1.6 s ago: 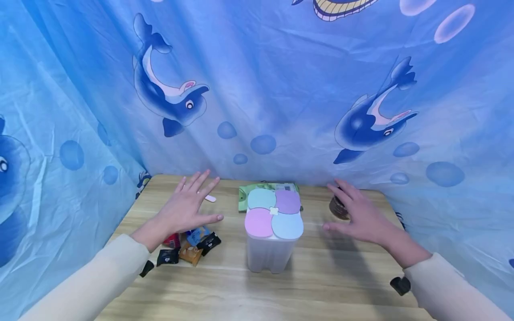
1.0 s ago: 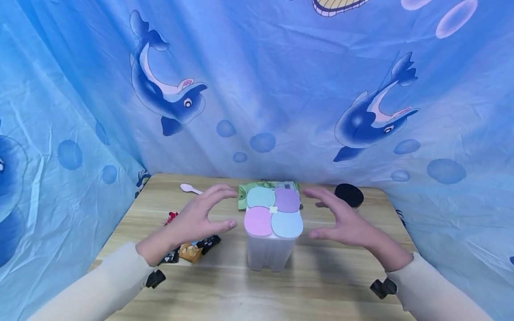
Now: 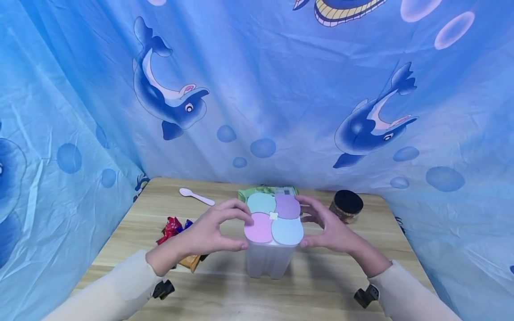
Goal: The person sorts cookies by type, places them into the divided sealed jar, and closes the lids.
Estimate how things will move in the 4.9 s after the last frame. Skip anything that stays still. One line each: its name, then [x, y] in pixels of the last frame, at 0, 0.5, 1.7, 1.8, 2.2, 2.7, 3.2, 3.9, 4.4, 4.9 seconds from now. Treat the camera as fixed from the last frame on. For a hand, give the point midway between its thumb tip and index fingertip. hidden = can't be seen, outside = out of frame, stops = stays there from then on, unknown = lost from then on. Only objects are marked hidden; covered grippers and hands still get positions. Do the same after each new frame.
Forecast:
pink flip lid of the divided jar: [259, 227] [259, 228] [261, 226] [262, 226] [265, 222] [272, 215] stops
left hand: [246, 237] [248, 236] [252, 234] [252, 233] [250, 220] [259, 206] [261, 205] [260, 205] [259, 204] [220, 199]
right hand: [294, 220] [293, 220] [294, 220] [294, 221] [295, 221] [295, 222] [296, 219] [281, 226] stops

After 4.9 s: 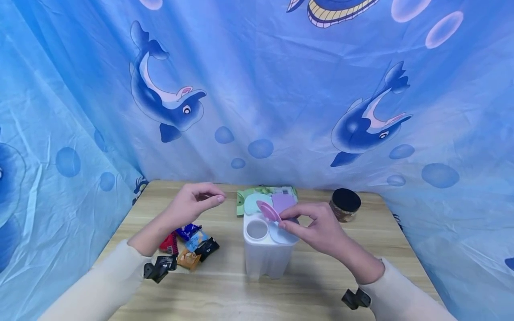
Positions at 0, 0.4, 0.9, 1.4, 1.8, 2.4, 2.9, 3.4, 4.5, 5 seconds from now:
red cookie packet: [171, 225] [171, 225] [171, 225] [174, 228] [172, 227] [172, 228] [170, 228] [172, 212] [243, 223] [255, 229]
left hand: [218, 200] [183, 212] [162, 221] [164, 227] [163, 227] [158, 226] [159, 225] [163, 207] [235, 213] [251, 221]

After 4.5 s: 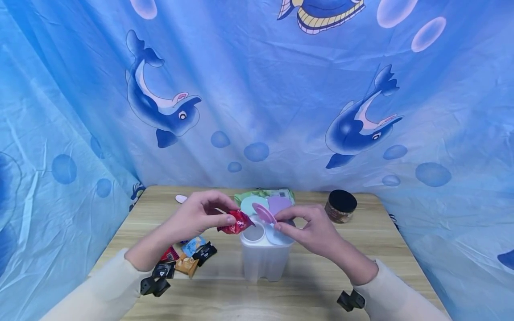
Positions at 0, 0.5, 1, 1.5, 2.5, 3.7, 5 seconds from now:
red cookie packet: [235, 223] [248, 229] [250, 229] [254, 231] [259, 231] [257, 266] [257, 266]
left hand: [231, 215] [246, 223] [248, 235] [249, 235] [250, 237] [252, 230] [175, 233]

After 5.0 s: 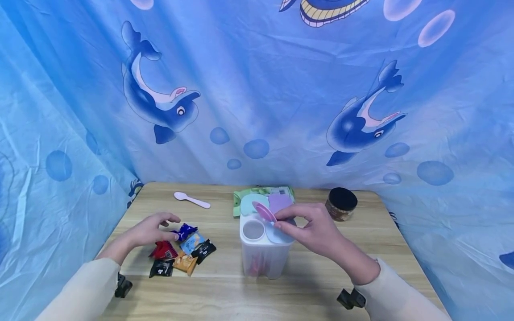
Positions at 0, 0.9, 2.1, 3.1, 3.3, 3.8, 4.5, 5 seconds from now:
dark blue cookie packet: [186, 232] [183, 232] [180, 220] [235, 221] [241, 224] [249, 228] [252, 231] [256, 231]
left hand: [173, 232] [178, 238] [176, 222] [233, 225] [239, 229] [245, 237] [246, 227] [249, 232]

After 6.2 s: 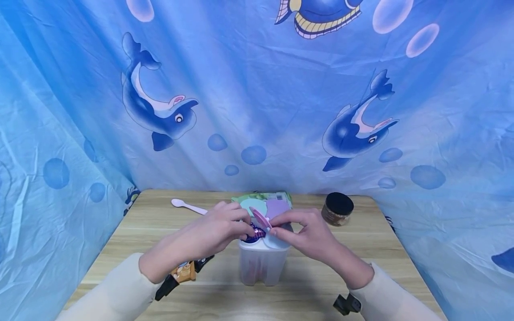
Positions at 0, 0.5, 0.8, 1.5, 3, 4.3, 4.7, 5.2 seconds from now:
red cookie packet: [163, 261] [163, 261] [163, 261] [163, 261] [163, 261] [165, 260] [166, 257] [183, 243]
left hand: [245, 239] [247, 238] [247, 240] [250, 238] [150, 244] [150, 260] [149, 257] [158, 236]

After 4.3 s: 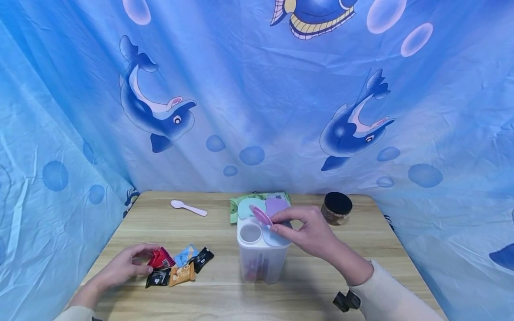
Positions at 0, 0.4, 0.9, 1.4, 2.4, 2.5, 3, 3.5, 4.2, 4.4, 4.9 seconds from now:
red cookie packet: [161, 259] [161, 255] [171, 237] [207, 225] [241, 227] [244, 228] [249, 232] [251, 234] [253, 233] [253, 233] [251, 261]
left hand: [150, 261] [148, 258] [157, 237] [196, 224] [236, 228] [238, 229] [246, 237] [249, 241] [244, 234] stops

